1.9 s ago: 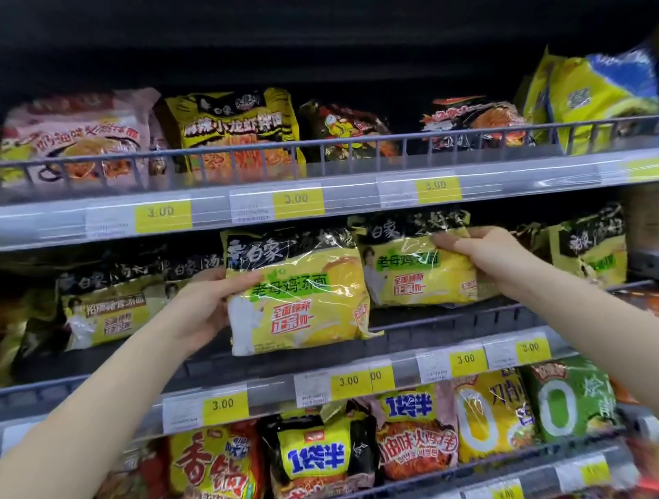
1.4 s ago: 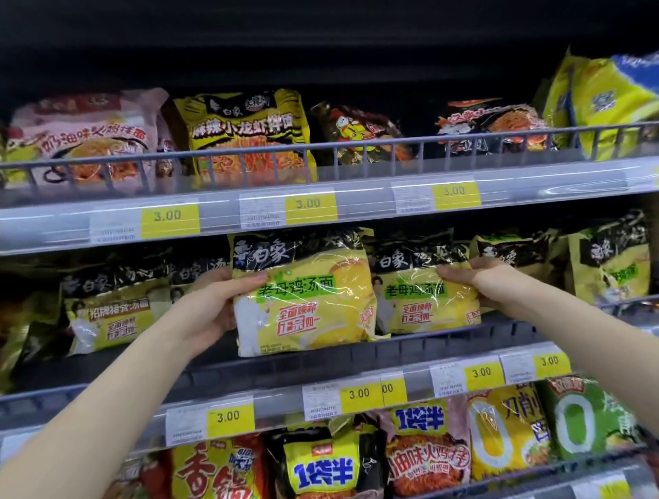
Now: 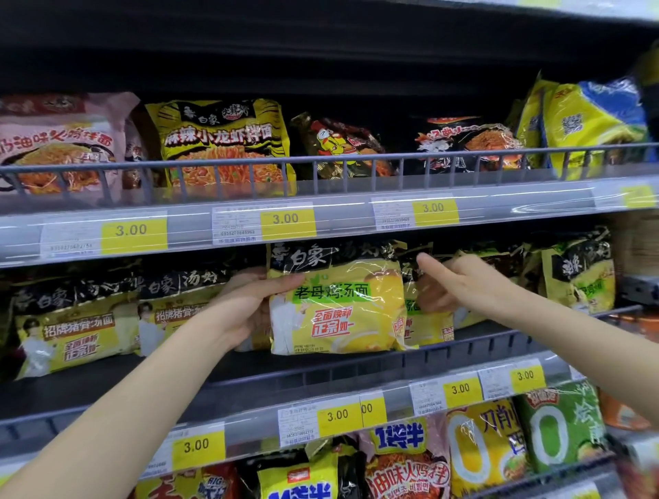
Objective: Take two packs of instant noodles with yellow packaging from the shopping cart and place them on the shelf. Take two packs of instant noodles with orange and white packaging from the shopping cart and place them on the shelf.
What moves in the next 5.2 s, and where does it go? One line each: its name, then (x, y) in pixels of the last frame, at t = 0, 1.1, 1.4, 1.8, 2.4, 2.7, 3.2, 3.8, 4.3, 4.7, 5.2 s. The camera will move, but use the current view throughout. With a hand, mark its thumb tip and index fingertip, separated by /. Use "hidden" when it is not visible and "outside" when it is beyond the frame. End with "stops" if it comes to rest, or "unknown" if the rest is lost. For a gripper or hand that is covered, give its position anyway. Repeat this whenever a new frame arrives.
yellow chicken noodle pack with green label: (338, 298) (404, 296) (401, 310) (405, 312) (414, 296) (414, 296) (414, 296) hidden hidden hidden hidden
left hand: (306, 284)/(302, 281) (339, 405)/(339, 331) (340, 406)/(339, 332) (343, 408)/(338, 334) (334, 368)/(323, 316) (317, 325)/(311, 299) outside unknown
right hand: (414, 255)/(422, 294) (436, 297)/(434, 296) (434, 309)/(432, 308) (433, 311)/(466, 323) (452, 329)/(444, 278) (464, 348)/(443, 305) (324, 360)/(300, 290) unknown

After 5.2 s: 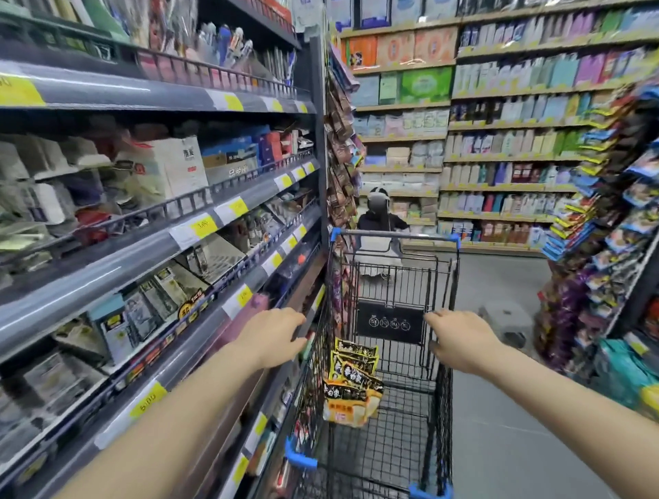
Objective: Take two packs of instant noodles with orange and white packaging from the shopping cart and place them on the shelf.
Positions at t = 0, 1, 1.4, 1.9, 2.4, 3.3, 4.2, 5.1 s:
orange and white mutton noodle pack: (346, 404) (346, 404) (346, 404) (347, 402) (385, 361) (400, 359) (525, 258) hidden
orange and white mutton noodle pack: (360, 385) (360, 385) (360, 385) (360, 385) (360, 385) (361, 388) (431, 246) hidden
left hand: (307, 335)/(299, 328) (325, 363)/(327, 363) (322, 372)/(325, 371) (320, 373)/(324, 372) (347, 373)/(344, 368) (358, 388)/(352, 385) (417, 236)/(415, 241) unknown
right hand: (430, 335)/(426, 318) (381, 396)/(382, 386) (350, 398)/(361, 386) (350, 396)/(351, 389) (388, 349)/(390, 353) (404, 349)/(406, 351) (535, 238)/(538, 255) unknown

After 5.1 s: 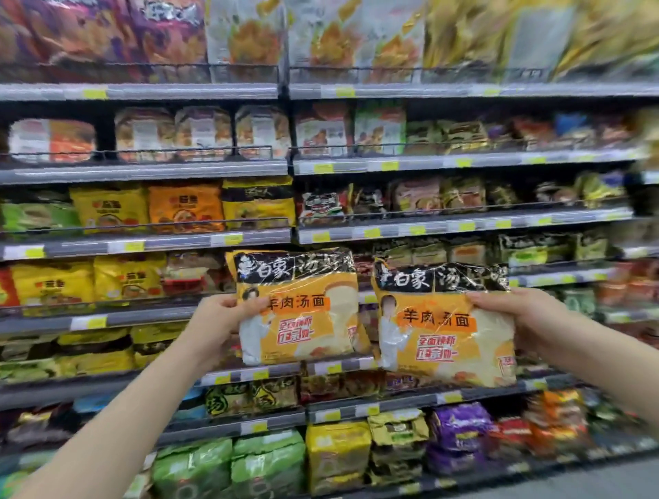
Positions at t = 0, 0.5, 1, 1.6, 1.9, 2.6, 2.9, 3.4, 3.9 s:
orange and white mutton noodle pack: (445, 323) (594, 305) (595, 255) (562, 248) (537, 254) (505, 249) (491, 249) (482, 254) (485, 255)
orange and white mutton noodle pack: (298, 306) (464, 274) (499, 234) (497, 234) (488, 243) (480, 260) (474, 264) (464, 263) (472, 256)
left hand: (271, 300)/(267, 311) (437, 267)/(414, 277) (473, 235)/(472, 242) (478, 235)/(473, 241) (472, 241)/(462, 253) (467, 260)/(457, 266) (464, 266)/(450, 270) (460, 262)/(434, 269) (464, 254)/(443, 263)
right hand: (466, 299)/(457, 315) (622, 288)/(602, 304) (613, 238)/(606, 251) (571, 236)/(567, 244) (545, 244)/(541, 252) (511, 240)/(510, 244) (494, 238)/(502, 243) (482, 247)/(491, 250) (499, 243)/(493, 232)

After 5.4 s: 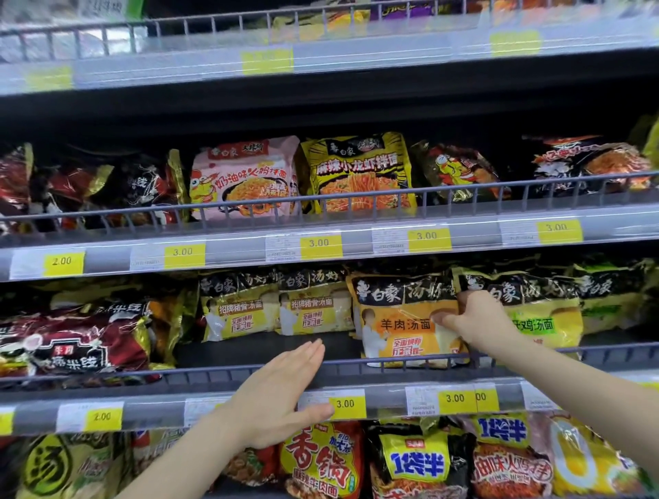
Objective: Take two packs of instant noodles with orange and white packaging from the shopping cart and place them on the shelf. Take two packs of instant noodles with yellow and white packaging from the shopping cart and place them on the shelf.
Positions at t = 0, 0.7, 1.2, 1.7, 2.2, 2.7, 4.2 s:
orange and white mutton noodle pack: (407, 318) (407, 300) (407, 300) (407, 300) hidden hidden hidden
left hand: (331, 407)/(327, 339) (332, 403)/(329, 343) (248, 382)/(250, 329) outside unknown
right hand: (431, 313)/(453, 321) (453, 303)/(444, 293) (346, 403)/(341, 350) (105, 385)/(111, 326) unknown

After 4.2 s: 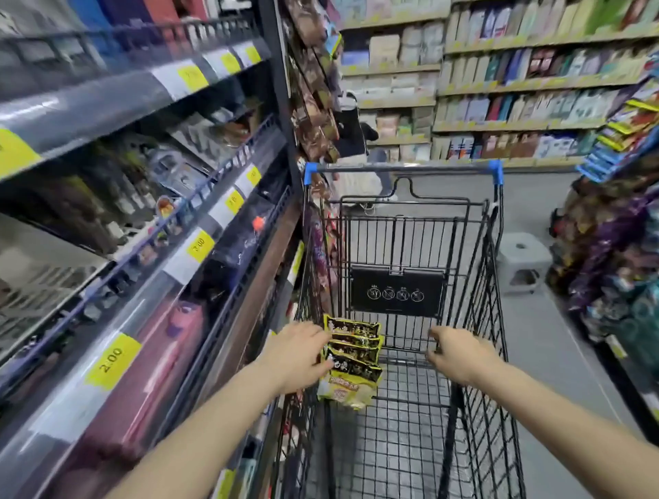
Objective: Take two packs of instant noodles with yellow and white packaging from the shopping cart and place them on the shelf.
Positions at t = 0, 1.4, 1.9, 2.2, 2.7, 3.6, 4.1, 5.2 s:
yellow and white pork bone noodle pack: (350, 382) (348, 382) (365, 371) (405, 354) (414, 351) (413, 351) (438, 325) hidden
yellow and white pork bone noodle pack: (353, 354) (353, 354) (353, 354) (353, 354) (348, 365) (359, 375) (374, 354) hidden
left hand: (336, 356)/(333, 324) (326, 377)/(321, 378) (315, 385)/(314, 374) (348, 374)/(341, 357) (346, 367)/(323, 357) (351, 376)/(338, 361) (366, 344)/(357, 333) unknown
right hand: (423, 347)/(425, 326) (349, 391)/(359, 383) (369, 370)/(372, 370) (410, 351)/(412, 351) (417, 347)/(420, 348) (420, 349)/(421, 349) (447, 322)/(449, 322) unknown

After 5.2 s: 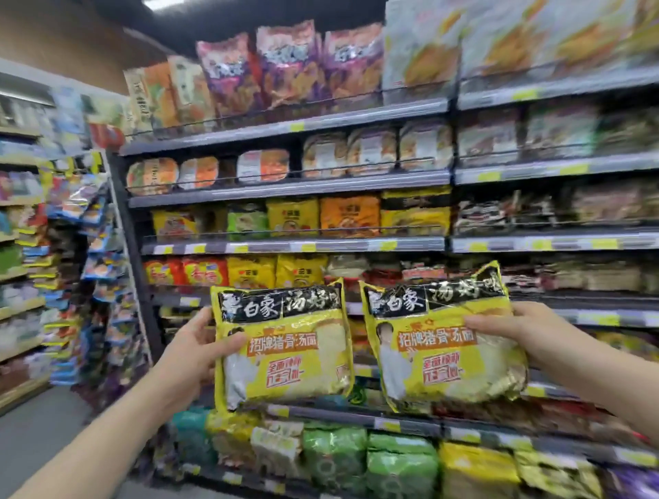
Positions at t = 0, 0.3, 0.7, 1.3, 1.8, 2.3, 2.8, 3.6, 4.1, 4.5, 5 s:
yellow and white pork bone noodle pack: (445, 336) outside outside outside outside outside (641, 273) (640, 276) outside stops
yellow and white pork bone noodle pack: (282, 346) (562, 341) outside outside (639, 279) (610, 284) (601, 276) (602, 273) (615, 273) (620, 268) (588, 271)
left hand: (256, 339)/(240, 309) (531, 323)/(485, 288) outside/(635, 281) (654, 249)/(620, 238) (620, 270)/(594, 258) (588, 278)/(583, 270) (583, 270)/(573, 260) (585, 267)/(569, 254) (597, 265)/(583, 253) (598, 273)/(594, 274) (610, 312)/(593, 290)
right hand: (461, 325)/(452, 320) outside outside outside outside outside (639, 265)/(655, 264) outside/(650, 271) (640, 268)/(624, 271) (644, 265)/(630, 262) (598, 272)/(604, 271)

